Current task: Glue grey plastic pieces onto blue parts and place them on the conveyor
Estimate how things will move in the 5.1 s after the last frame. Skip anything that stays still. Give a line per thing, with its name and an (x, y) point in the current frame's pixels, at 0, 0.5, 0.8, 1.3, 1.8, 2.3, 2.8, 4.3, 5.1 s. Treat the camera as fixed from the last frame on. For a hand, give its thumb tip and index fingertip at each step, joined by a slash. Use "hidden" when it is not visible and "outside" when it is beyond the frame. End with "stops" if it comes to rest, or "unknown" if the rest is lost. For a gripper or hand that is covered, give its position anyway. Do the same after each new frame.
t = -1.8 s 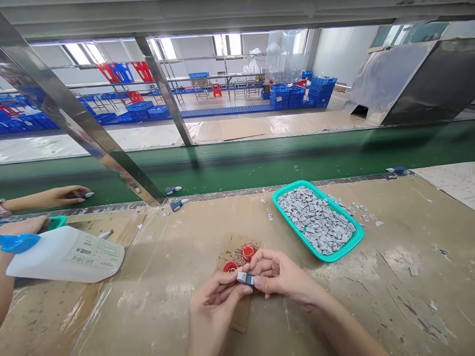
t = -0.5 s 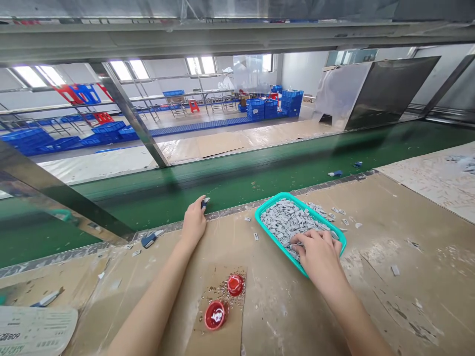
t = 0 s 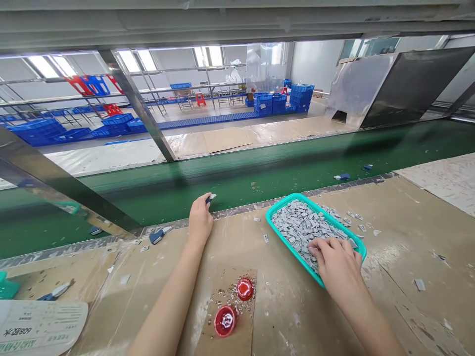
blue plastic part with grey tip: (210, 199) (200, 198) (197, 200) (197, 202) (198, 203) (202, 205) (197, 201) (148, 226) (148, 226)
blue plastic part with grey tip: (342, 177) (342, 177) (342, 177) (342, 177) (342, 177) (342, 177) (342, 177) (342, 177) (208, 220)
small grey plastic piece: hidden hidden (276, 271) (276, 269) (277, 267) (278, 266) (278, 265) (279, 266) (263, 284)
left hand: (208, 205)/(212, 193) (202, 204)/(203, 192) (200, 205)/(202, 194) (200, 205)/(203, 194) (201, 205)/(203, 194) (205, 207)/(207, 197) (201, 205)/(202, 194) (245, 199)/(243, 193) (206, 219)/(208, 211)
right hand: (313, 247)/(311, 250) (290, 260)/(282, 254) (281, 267)/(280, 275) (281, 268)/(281, 274) (282, 267)/(281, 272) (282, 267)/(282, 273) (283, 268)/(284, 274) (284, 268)/(285, 274) (266, 284)/(267, 284)

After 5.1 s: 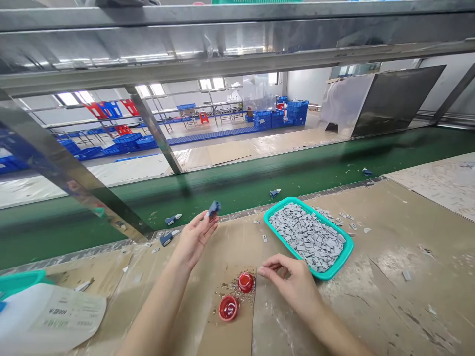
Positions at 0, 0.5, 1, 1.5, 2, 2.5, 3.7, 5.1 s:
blue plastic part with grey tip: (213, 210) (134, 304) (159, 327) (197, 323) (207, 321) (224, 322) (195, 211) (195, 211)
blue plastic part with grey tip: (275, 193) (275, 193) (275, 193) (275, 193) (275, 193) (275, 193) (224, 203) (216, 231)
small grey plastic piece: (259, 270) (249, 278) (247, 281) (248, 282) (242, 297) (242, 313) hidden hidden
left hand: (211, 218)/(212, 211) (158, 289)/(156, 268) (187, 318)/(182, 299) (220, 314)/(215, 299) (228, 316)/(224, 304) (236, 319)/(233, 303) (228, 207)/(227, 198) unknown
right hand: (262, 269)/(263, 270) (249, 275)/(253, 281) (246, 278)/(252, 284) (246, 278)/(252, 283) (244, 291)/(249, 298) (240, 308)/(247, 303) (302, 238)/(301, 234) (307, 251)/(306, 252)

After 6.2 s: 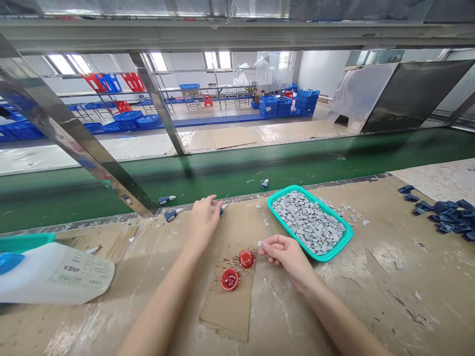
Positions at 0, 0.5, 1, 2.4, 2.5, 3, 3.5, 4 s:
blue plastic part with grey tip: (221, 211) (219, 219) (190, 259) (227, 237) (208, 212) (182, 210) (146, 206) (93, 202)
blue plastic part with grey tip: (264, 183) (264, 183) (264, 183) (264, 183) (264, 183) (264, 183) (196, 190) (199, 222)
small grey plastic piece: (260, 244) (249, 256) (251, 253) hidden hidden hidden hidden hidden
left hand: (222, 202)/(217, 197) (217, 222)/(221, 222) (198, 262)/(189, 251) (229, 249)/(224, 220) (210, 222)/(211, 202) (206, 190)/(202, 182) (201, 194)/(197, 188) (205, 231)/(205, 226)
right hand: (263, 243)/(264, 247) (248, 251)/(252, 258) (253, 249)/(255, 256) (271, 238)/(273, 233) (298, 226)/(301, 218) (306, 234)/(309, 236) (304, 225)/(299, 224) (280, 236)/(277, 241)

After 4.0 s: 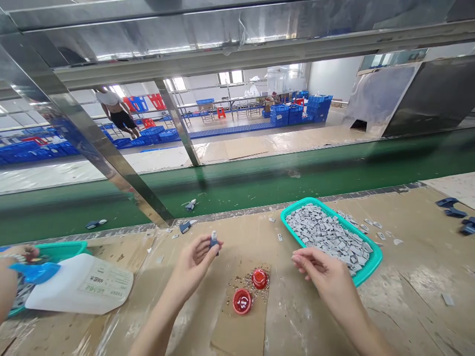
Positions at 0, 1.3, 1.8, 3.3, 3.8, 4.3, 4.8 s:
blue plastic part with grey tip: (214, 240) (219, 283) (224, 287) (238, 295) (239, 301) (227, 284) (202, 279)
small grey plastic piece: hidden (263, 273) (261, 276) (251, 296) hidden hidden hidden
left hand: (219, 246)/(219, 239) (232, 286)/(224, 282) (238, 291)/(229, 289) (244, 301)/(240, 305) (244, 307)/(240, 308) (234, 292)/(235, 270) (210, 285)/(211, 272)
right hand: (297, 256)/(294, 260) (263, 268)/(268, 278) (260, 271)/(266, 279) (250, 290)/(255, 290) (250, 296)/(253, 294) (274, 268)/(273, 269) (325, 248)/(332, 247)

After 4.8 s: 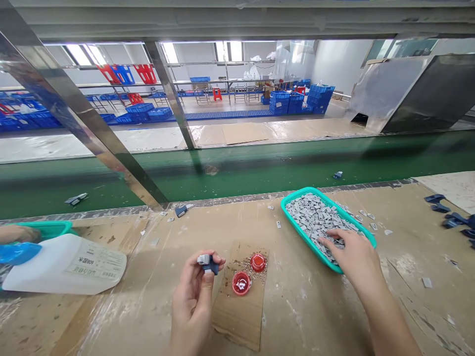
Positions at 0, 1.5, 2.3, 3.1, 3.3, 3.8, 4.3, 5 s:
blue plastic part with grey tip: (208, 263) (206, 249) (206, 252) (225, 237) (230, 211) (200, 195) stops
blue plastic part with grey tip: (338, 175) (338, 175) (338, 175) (338, 175) (338, 175) (338, 175) (278, 176) (268, 295)
small grey plastic piece: hidden (276, 252) (263, 258) (271, 255) (275, 255) (268, 258) (272, 260) (286, 281)
left hand: (211, 269)/(211, 256) (211, 257)/(205, 243) (214, 260)/(208, 244) (222, 244)/(217, 230) (224, 215)/(223, 205) (249, 182)/(247, 175) (260, 182)/(259, 175) (270, 292)/(253, 279)
right hand: (322, 236)/(327, 234) (281, 253)/(274, 251) (264, 255)/(267, 262) (274, 253)/(274, 258) (278, 254)/(277, 257) (270, 255)/(270, 261) (271, 258)/(274, 262) (290, 278)/(291, 284)

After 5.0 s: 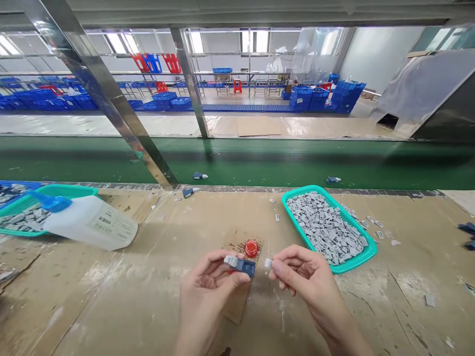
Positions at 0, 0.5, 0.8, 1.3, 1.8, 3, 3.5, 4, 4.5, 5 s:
blue plastic part with grey tip: (241, 265) (257, 267) (268, 266) (257, 233) (236, 185) (179, 172) stops
blue plastic part with grey tip: (333, 179) (333, 179) (333, 179) (333, 179) (333, 179) (239, 185) (190, 247) (209, 262) (233, 261) (241, 268)
small grey plastic piece: (268, 264) (263, 271) (270, 275) hidden hidden hidden hidden hidden hidden hidden
small grey plastic piece: hidden hidden hidden hidden hidden (278, 236) (255, 244) (252, 245) (249, 261) (248, 271)
left hand: (251, 271)/(238, 258) (261, 277)/(250, 265) (268, 279)/(259, 273) (245, 249)/(244, 229) (228, 193)/(227, 183) (235, 190)/(239, 185) (199, 257)/(192, 250) (221, 268)/(208, 259) (242, 269)/(229, 261) (245, 276)/(237, 269)
right hand: (271, 261)/(273, 268) (264, 270)/(267, 274) (268, 272)/(267, 266) (311, 229)/(307, 231) (312, 227)/(311, 224) (285, 233)/(280, 241) (258, 241)/(258, 246) (254, 242)/(255, 249) (254, 257)/(254, 265) (250, 266)/(253, 266)

